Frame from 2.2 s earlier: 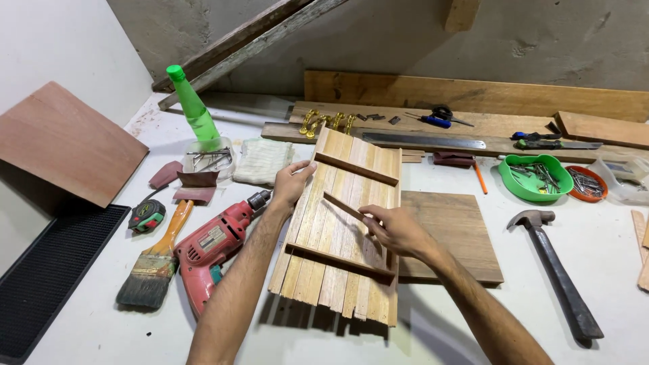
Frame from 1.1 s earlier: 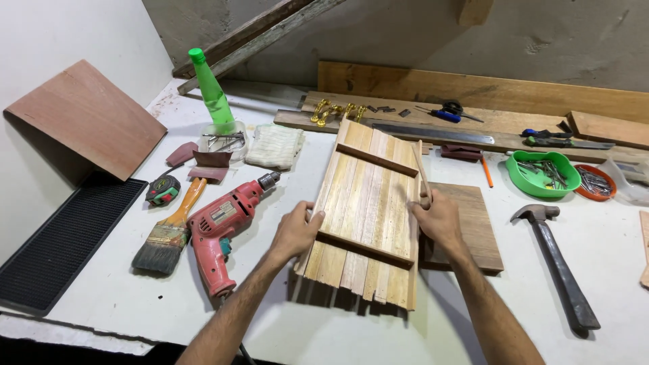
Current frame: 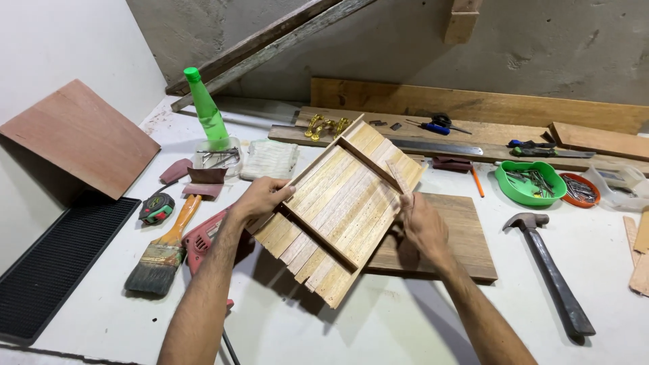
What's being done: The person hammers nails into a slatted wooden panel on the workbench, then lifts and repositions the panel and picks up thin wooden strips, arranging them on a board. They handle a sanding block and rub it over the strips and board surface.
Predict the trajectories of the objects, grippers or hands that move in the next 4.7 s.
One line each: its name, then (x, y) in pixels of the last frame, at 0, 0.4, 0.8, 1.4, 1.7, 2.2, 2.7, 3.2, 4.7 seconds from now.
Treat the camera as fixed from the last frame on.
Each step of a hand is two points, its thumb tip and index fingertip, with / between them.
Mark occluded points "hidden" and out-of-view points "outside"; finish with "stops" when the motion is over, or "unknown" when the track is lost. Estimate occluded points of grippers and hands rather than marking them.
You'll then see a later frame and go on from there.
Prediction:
slatted wooden panel: (337, 208) (344, 228) (335, 214) (182, 161) (87, 186) (50, 204) (46, 212) (30, 215) (111, 252)
thin pinkish wooden strip: (400, 182) (392, 188) (396, 182) (197, 175) (101, 183) (70, 190) (68, 194) (73, 188) (390, 227)
left hand: (293, 188)/(297, 187) (303, 202)/(307, 199) (284, 200)/(289, 205) (80, 239)/(91, 235) outside outside outside outside (386, 248)/(377, 230)
right hand: (400, 201)/(407, 207) (402, 204)/(403, 202) (388, 201)/(407, 188) (203, 206)/(206, 182) (123, 206)/(116, 185) (93, 211)/(89, 200) (96, 215)/(93, 206) (93, 212)/(93, 199) (407, 238)/(409, 228)

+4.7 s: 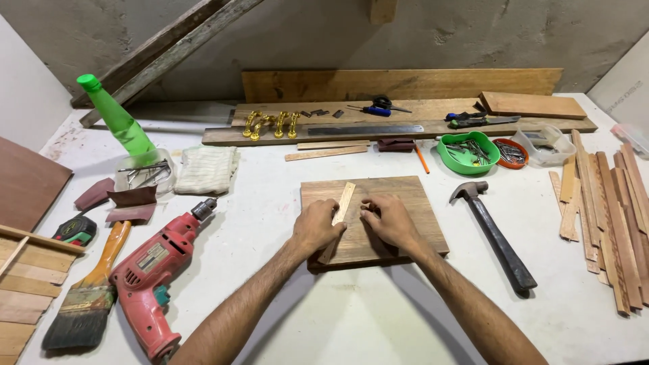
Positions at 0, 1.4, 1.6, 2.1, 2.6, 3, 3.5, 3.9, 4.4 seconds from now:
thin pinkish wooden strip: (344, 204) (337, 143) (335, 128) (332, 131) (340, 132) stops
long cream wooden strip: (570, 211) (570, 211) (570, 211) (570, 211) (570, 211) (570, 211) (543, 199) (549, 194) (549, 182)
yellowish wooden strip: (568, 179) (568, 179) (568, 179) (568, 179) (568, 179) (568, 179) (568, 179) (548, 160) (543, 159)
left hand: (345, 225)/(334, 210) (324, 144)/(320, 144) (314, 142)/(311, 133) (304, 137)/(308, 135) (346, 144)/(347, 139) (436, 179)/(442, 172) (515, 210)/(518, 204) (529, 210)/(529, 205) (535, 205)/(540, 192)
right hand: (363, 212)/(364, 203) (352, 143)/(353, 140) (356, 133)/(356, 126) (358, 140)/(359, 129) (382, 140)/(382, 135) (458, 177)/(461, 172) (532, 208)/(553, 210) (565, 210)/(563, 218) (572, 208)/(566, 210)

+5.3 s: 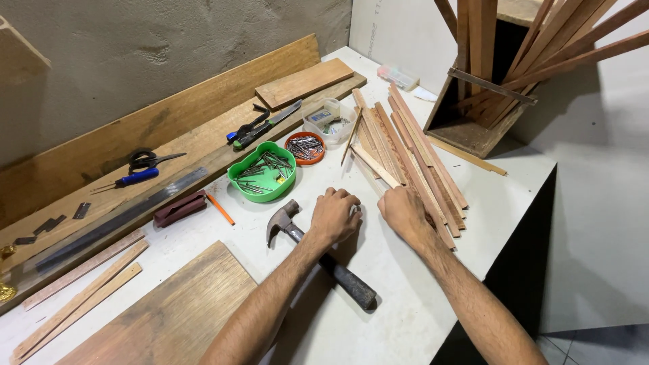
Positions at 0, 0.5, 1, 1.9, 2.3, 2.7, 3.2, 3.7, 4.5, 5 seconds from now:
short light wooden strip: (351, 182) (350, 198) (278, 244) (221, 310) (208, 316) (185, 333) (234, 317) (213, 325) (111, 357) (149, 344)
long cream wooden strip: (377, 168) (386, 182) stops
maroon sanding block: (180, 208) (180, 208) (180, 208) (189, 217) (192, 273) (207, 330) outside outside outside (125, 343)
left hand: (357, 216)/(356, 206) (327, 212)/(335, 180) (247, 269)/(241, 256) (173, 345)/(163, 324) outside/(144, 355) outside outside outside outside outside
right hand: (380, 200)/(391, 205) (373, 212)/(373, 224) (296, 234)/(298, 242) (206, 221)/(186, 207) (209, 268)/(196, 252) (225, 328)/(208, 320) outside/(142, 364) outside outside (133, 339)/(123, 330)

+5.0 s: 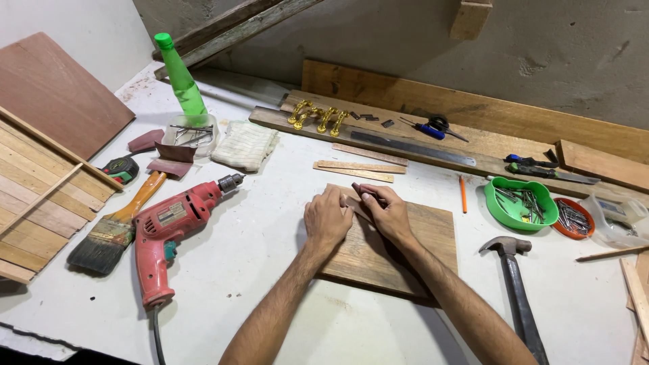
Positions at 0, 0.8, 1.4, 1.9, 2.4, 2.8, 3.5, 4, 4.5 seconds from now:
short light wooden strip: (358, 208) (361, 211) (388, 237) (377, 204) (399, 211) (383, 218) (389, 213) (388, 210) (387, 204)
maroon sanding block: (367, 194) (371, 213) (424, 260) (443, 244) (365, 222) (415, 209) (378, 211) (421, 195) (379, 203)
left hand: (348, 208)/(341, 204) (362, 214)/(358, 205) (359, 218)/(358, 211) (350, 225)/(339, 213) (353, 229)/(352, 222) (346, 232)/(347, 228) (346, 224)/(347, 225) (352, 228)/(352, 224) (350, 217)/(352, 219)
right hand: (366, 196)/(363, 187) (377, 225)/(368, 212) (425, 274)/(414, 260) (441, 252)/(434, 236) (371, 232)/(368, 215) (414, 217)/(414, 209) (378, 223)/(379, 214) (422, 202)/(422, 194) (378, 217)/(381, 203)

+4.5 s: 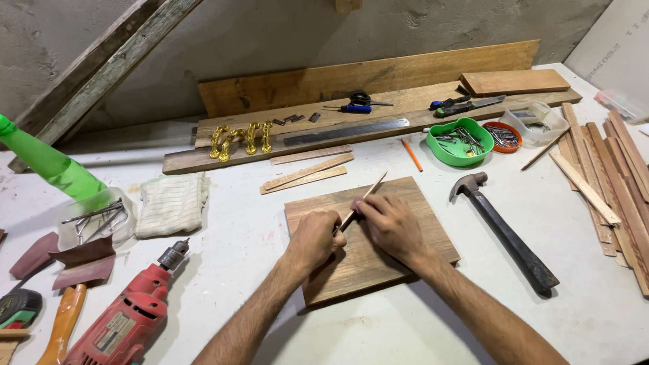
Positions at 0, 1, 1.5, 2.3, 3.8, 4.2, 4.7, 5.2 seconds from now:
thin pinkish wooden strip: (310, 154) (310, 154) (310, 154) (310, 154) (310, 154) (310, 154) (310, 154) (304, 166)
short light wooden strip: (362, 202) (362, 207) (357, 215) (344, 228) (350, 223) (322, 218) (283, 177) (274, 175)
maroon sanding block: (361, 208) (344, 225) (379, 178) (339, 226) (361, 206) (369, 182) (380, 166) (372, 152)
left hand: (333, 232)/(335, 233) (337, 238)/(329, 235) (336, 244)/(328, 238) (342, 209)/(356, 201) (344, 245)/(339, 237) (321, 230)/(314, 218) (280, 194)/(273, 183) (273, 190)/(265, 181)
right hand: (360, 219)/(358, 204) (353, 236)/(345, 223) (385, 181)/(378, 176) (352, 232)/(343, 223) (363, 202)/(359, 196) (375, 180)/(366, 178) (341, 166)/(335, 157) (312, 167)/(315, 154)

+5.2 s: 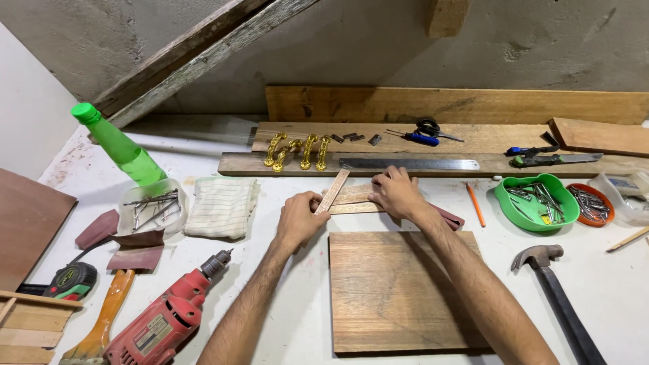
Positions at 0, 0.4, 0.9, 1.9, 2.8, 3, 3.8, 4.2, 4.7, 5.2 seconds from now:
thin pinkish wooden strip: (357, 189) (345, 197) (346, 196) (399, 183) (400, 221) (408, 226) (406, 230) (398, 233) (406, 226) (417, 244)
thin tan wooden strip: (352, 199) (345, 202) (344, 207) (387, 199) (400, 229) (395, 227) (418, 240) (409, 244) (411, 238) (414, 237)
thin pale wooden strip: (350, 208) (350, 208) (337, 210) (383, 204) stops
short light wooden strip: (329, 198) (322, 195) (314, 197) (367, 194) (409, 218) (416, 220) (393, 239) stops
left hand: (325, 214)/(319, 202) (313, 213)/(310, 197) (308, 216)/(305, 198) (356, 213)/(358, 204) (396, 239)/(390, 234) (394, 242)/(392, 237) (395, 242)/(391, 231) (398, 247)/(390, 239) (401, 248)/(393, 239) (402, 269)/(402, 246)
right hand: (369, 198)/(374, 183) (367, 204)/(369, 193) (363, 209)/(370, 200) (401, 213)/(400, 206) (413, 250)/(423, 232) (416, 251)/(423, 235) (420, 251)/(424, 246) (409, 257)/(415, 249) (414, 251)/(420, 240) (421, 243)/(423, 233)

